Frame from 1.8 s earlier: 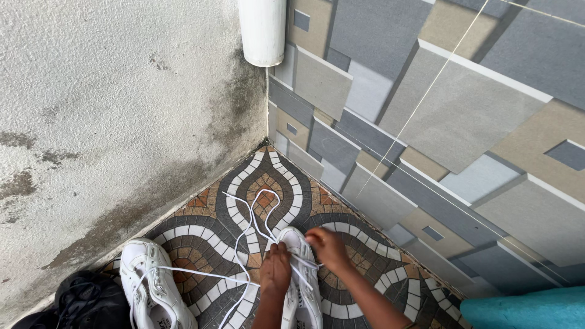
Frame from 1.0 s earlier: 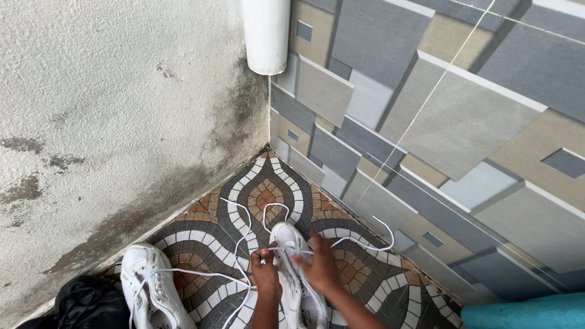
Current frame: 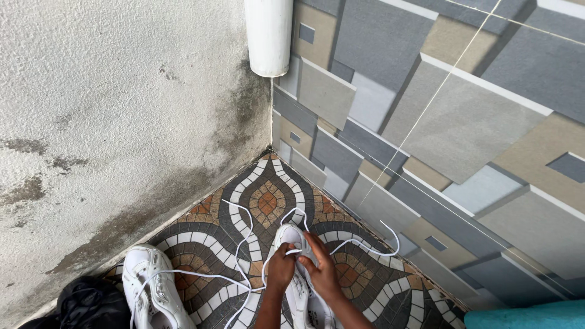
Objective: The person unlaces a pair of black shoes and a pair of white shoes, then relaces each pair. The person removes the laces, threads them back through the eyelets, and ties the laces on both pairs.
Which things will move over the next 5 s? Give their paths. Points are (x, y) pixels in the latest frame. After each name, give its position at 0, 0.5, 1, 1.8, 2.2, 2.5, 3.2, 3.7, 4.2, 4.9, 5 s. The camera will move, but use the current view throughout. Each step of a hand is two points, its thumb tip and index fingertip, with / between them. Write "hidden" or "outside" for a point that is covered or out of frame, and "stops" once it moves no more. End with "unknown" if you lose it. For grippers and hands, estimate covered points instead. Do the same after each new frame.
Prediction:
white sneaker: (300, 277) (307, 279) (304, 279) (308, 288) (302, 287) (300, 290) (298, 293) (295, 288) (299, 289) (300, 284) (300, 283)
white shoelace: (292, 251) (334, 241) (319, 274) (335, 252) (325, 254) (323, 257) (321, 256) (321, 258) (257, 263) (261, 256) (262, 271)
left hand: (291, 253)/(292, 249) (298, 253)/(275, 245) (297, 269)/(284, 252) (299, 272)/(300, 264) (283, 266)/(271, 259) (283, 268)/(277, 259) (282, 269)/(276, 259) (274, 261)/(273, 262) (157, 231)/(163, 234) (230, 251)/(229, 253) (237, 260)/(232, 265)
right hand: (300, 257)/(307, 234) (363, 183)/(362, 176) (330, 205)/(328, 206) (290, 249)/(287, 251) (293, 258)/(293, 257) (290, 263)/(292, 261) (286, 261)/(285, 258) (288, 262)/(288, 259) (313, 262)/(320, 252) (300, 271)/(309, 250) (297, 269)/(306, 249)

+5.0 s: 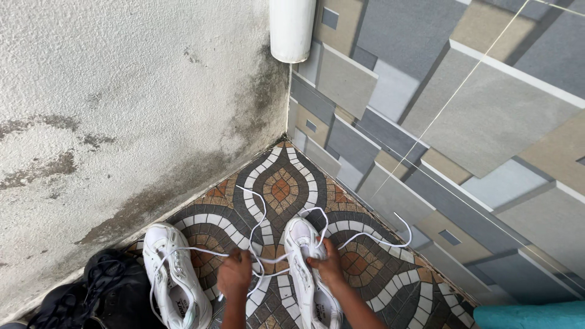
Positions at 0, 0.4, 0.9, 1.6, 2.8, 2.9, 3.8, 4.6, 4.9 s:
white sneaker: (309, 272) (306, 273) (276, 262) (286, 247) (308, 286) (308, 286) (308, 286) (302, 286) (305, 279)
white shoelace: (272, 260) (318, 238) (320, 246) (339, 251) (311, 223) (315, 219) (332, 212) (273, 99) (271, 68)
left hand: (248, 248)/(243, 252) (290, 263)/(279, 261) (254, 246)/(245, 242) (280, 262)/(276, 268) (264, 157)/(293, 154) (278, 131)/(313, 127) (349, 64)/(348, 32) (284, 115)/(299, 125) (283, 81)/(301, 97)
right hand: (307, 259)/(316, 239) (331, 206)/(327, 213) (332, 229)/(335, 237) (295, 242)/(315, 232) (304, 196)/(316, 199) (306, 174)/(319, 187) (329, 131)/(329, 133) (287, 266)/(291, 254) (294, 256)/(295, 249)

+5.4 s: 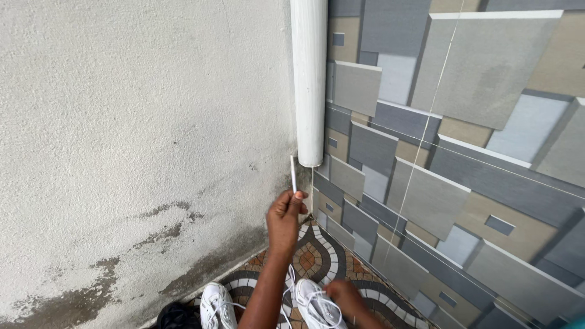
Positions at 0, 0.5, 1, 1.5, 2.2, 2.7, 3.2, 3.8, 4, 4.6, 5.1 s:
white sneaker: (318, 308) (318, 308) (318, 308) (318, 308) outside outside (319, 328) (312, 323) (312, 323) (307, 328) (307, 328)
white shoelace: (294, 185) (325, 240) (328, 241) (328, 255) (323, 255) (332, 260) (361, 297) (351, 302) (351, 309) (325, 300) (308, 290)
left hand: (300, 193)/(307, 196) (319, 183)/(323, 186) (333, 188)/(334, 187) (338, 177)/(338, 172) (328, 184)/(331, 181) outside outside/(293, 313) outside/(299, 324) outside/(297, 327) (333, 301)/(339, 306) (272, 259)/(283, 260)
right hand: (325, 286)/(321, 285) (336, 183)/(331, 180) (338, 165)/(334, 145) (329, 212)/(327, 217) (318, 227)/(314, 231) (338, 216)/(330, 223) (367, 254)/(363, 258) outside outside (311, 276)/(308, 272) (327, 312)/(324, 325)

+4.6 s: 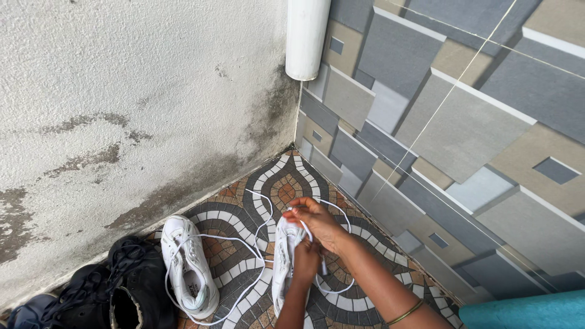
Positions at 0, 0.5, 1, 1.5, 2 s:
white shoelace: (309, 234) (290, 223) (313, 215) (334, 236) (325, 229)
left hand: (317, 234)/(322, 239) (249, 190)/(261, 191) (308, 242)/(279, 234) (285, 257)/(291, 249) (309, 242)/(307, 243)
right hand: (295, 209)/(292, 205) (310, 245)/(306, 257) (316, 228)/(311, 238) (321, 249)/(320, 248) (313, 236)/(315, 235)

